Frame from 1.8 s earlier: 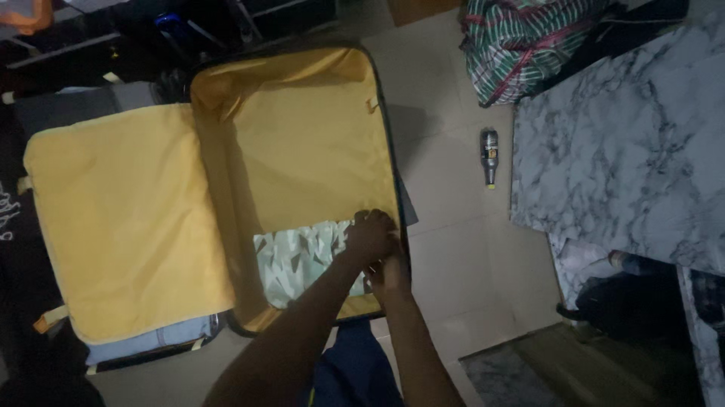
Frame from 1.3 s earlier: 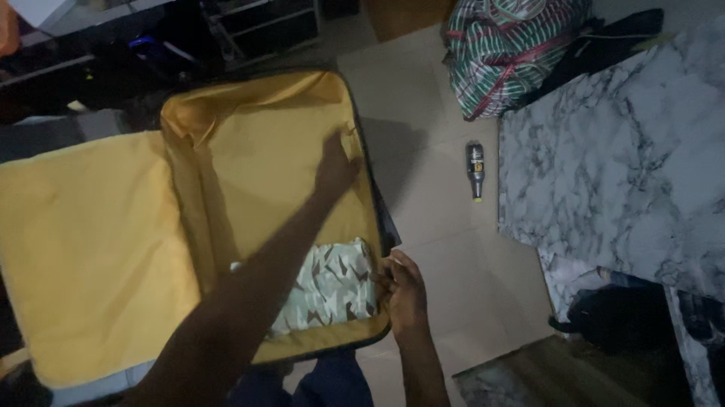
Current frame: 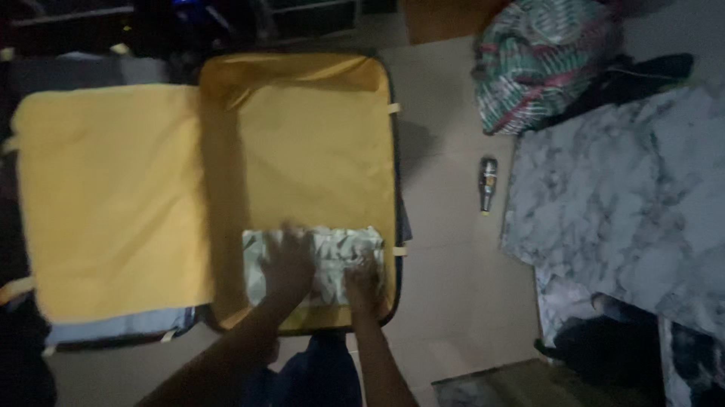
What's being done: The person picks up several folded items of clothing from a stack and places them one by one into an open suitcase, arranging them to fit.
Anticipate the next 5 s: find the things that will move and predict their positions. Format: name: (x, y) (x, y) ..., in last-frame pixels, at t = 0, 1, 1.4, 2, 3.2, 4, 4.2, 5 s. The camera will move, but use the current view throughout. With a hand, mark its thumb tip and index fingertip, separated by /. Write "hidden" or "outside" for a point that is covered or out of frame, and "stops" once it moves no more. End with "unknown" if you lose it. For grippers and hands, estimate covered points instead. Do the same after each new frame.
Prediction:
left hand: (311, 261)/(309, 236) outside/(75, 356) outside outside outside outside outside outside
right hand: (342, 267)/(365, 249) (39, 392)/(56, 367) outside outside outside outside outside outside

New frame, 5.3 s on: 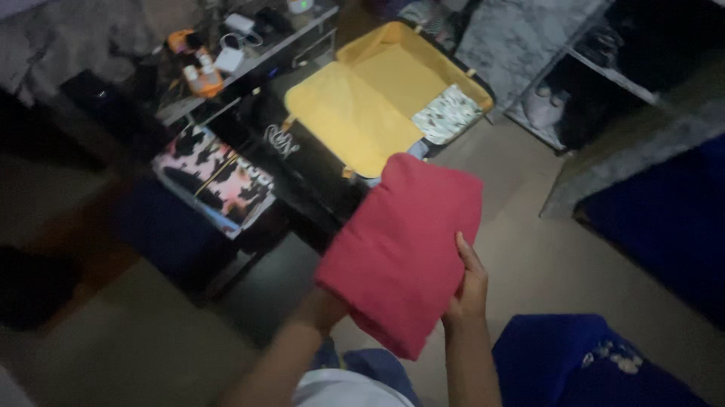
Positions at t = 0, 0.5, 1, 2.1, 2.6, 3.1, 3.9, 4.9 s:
folded red garment: (402, 251) (426, 217) (454, 163) (430, 126) (435, 115) (435, 107) (434, 118) (431, 125)
left hand: (357, 242)/(393, 246) (398, 204)/(416, 211) (427, 141)/(442, 158) (390, 138)/(389, 139) (409, 111)/(401, 106) (429, 109)/(427, 99) (443, 152)/(423, 133) (413, 140)/(408, 134)
right hand: (461, 234)/(443, 220) (503, 197)/(479, 191) (538, 118)/(510, 126) (460, 104)/(457, 105) (455, 108)/(459, 96) (456, 82)/(458, 72) (438, 93)/(438, 81) (447, 134)/(445, 117)

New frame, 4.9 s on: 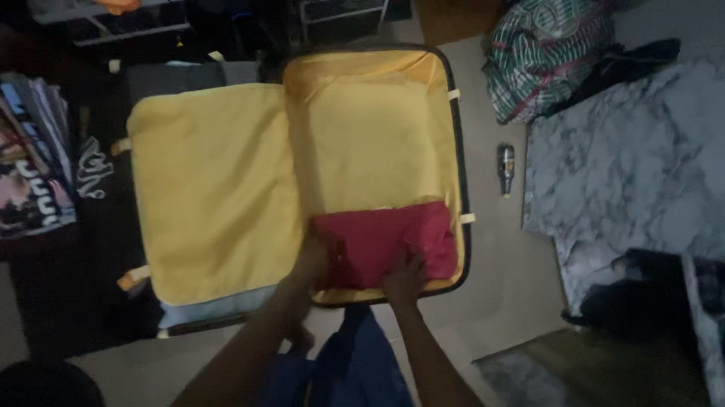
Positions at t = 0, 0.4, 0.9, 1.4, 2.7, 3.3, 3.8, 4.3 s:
folded red garment: (381, 244) (372, 232) (398, 269) stops
left hand: (338, 254)/(339, 241) (336, 251)/(330, 241) (211, 312)/(209, 284) outside outside outside outside outside
right hand: (391, 268)/(408, 244) (406, 243)/(417, 233) (304, 223)/(302, 218) outside outside outside outside outside

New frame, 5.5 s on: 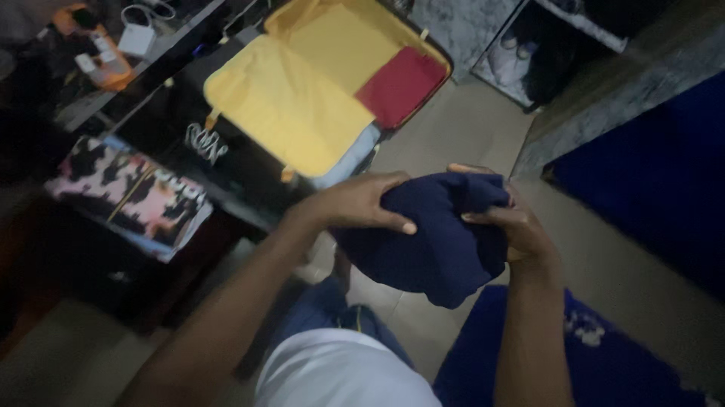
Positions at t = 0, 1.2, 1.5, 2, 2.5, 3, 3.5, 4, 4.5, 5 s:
folded navy garment: (425, 235) (389, 41) (359, 49) (357, 46) (360, 43) (360, 46) (347, 40) stops
left hand: (409, 233)/(413, 190) (391, 35)/(374, 15) (364, 29)/(353, 30) (364, 66)/(363, 60) (342, 46)/(327, 40) (358, 59)/(335, 57) (365, 74)/(344, 74) (374, 73)/(360, 68) (350, 121)/(331, 121) (252, 187)/(234, 191)
right hand: (469, 223)/(460, 175) (418, 27)/(409, 14) (382, 21)/(379, 10) (388, 19)/(394, 13) (369, 23)/(352, 5) (386, 52)/(372, 46) (388, 57)/(384, 49) (368, 41)/(356, 46) (329, 98)/(311, 105) (238, 156)/(224, 163)

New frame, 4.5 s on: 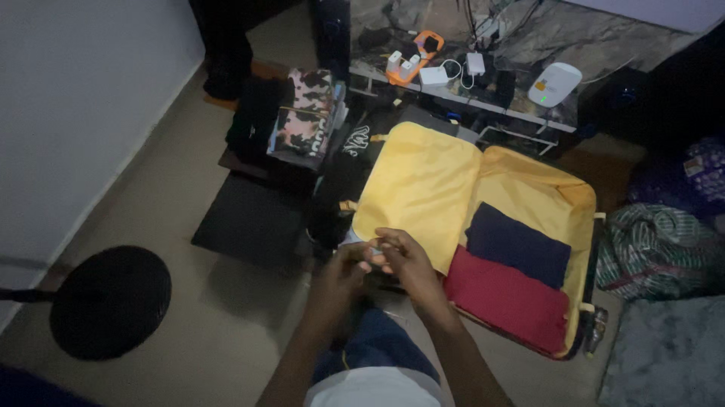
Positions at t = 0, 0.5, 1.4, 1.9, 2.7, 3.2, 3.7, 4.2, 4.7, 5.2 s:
folded pink and black printed shirt: (304, 113) (304, 113) (304, 113) (303, 119) (301, 125) (293, 114) (299, 124) (326, 140) (386, 193) (459, 293)
folded light blue lettered shirt: hidden hidden (272, 135) (272, 135) (272, 135) (298, 121) (303, 121) (332, 112) (382, 209) (459, 355)
left hand: (365, 268)/(365, 252) (284, 206)/(284, 196) (277, 161)/(280, 155) (287, 144)/(280, 136) (282, 149)/(286, 155) (280, 135)/(279, 133) (288, 126)/(287, 125) (299, 157)/(313, 165) (368, 168)/(390, 171) (446, 261)/(458, 248)
right hand: (386, 244)/(379, 232) (314, 190)/(310, 183) (287, 123)/(293, 126) (269, 112)/(277, 117) (328, 123)/(312, 129) (306, 126)/(315, 123) (315, 141)/(328, 137) (339, 158)/(352, 151) (394, 224)/(423, 213) (528, 363)/(490, 322)

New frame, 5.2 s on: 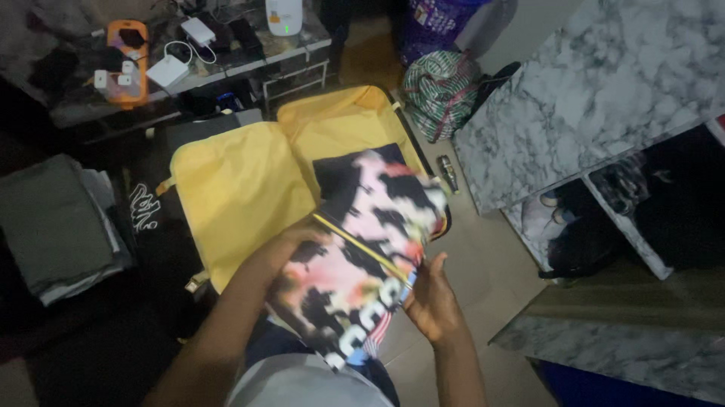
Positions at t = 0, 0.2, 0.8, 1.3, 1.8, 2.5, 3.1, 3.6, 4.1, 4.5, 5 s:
folded pink and black printed shirt: (357, 254) (384, 240) (358, 123) (353, 116) (351, 110) (356, 106) (343, 107) stops
folded light blue lettered shirt: (399, 292) (376, 180) (368, 94) (375, 139) (355, 134) (362, 124) (353, 120) (353, 120) hidden hidden hidden
left hand: (327, 239)/(327, 214) (358, 234)/(364, 203) (341, 119)/(354, 99) (325, 113)/(320, 100) (328, 139)/(316, 130) (349, 127)/(333, 109) (332, 172)/(334, 175) (342, 234)/(334, 216) outside/(120, 383) outside outside
right hand: (441, 251)/(397, 245) (434, 249)/(418, 242) (371, 168)/(367, 171) (359, 156)/(358, 158) (374, 119)/(381, 101) (363, 104)/(368, 87) (364, 168)/(355, 168) (331, 213)/(317, 203) outside/(62, 403) outside outside

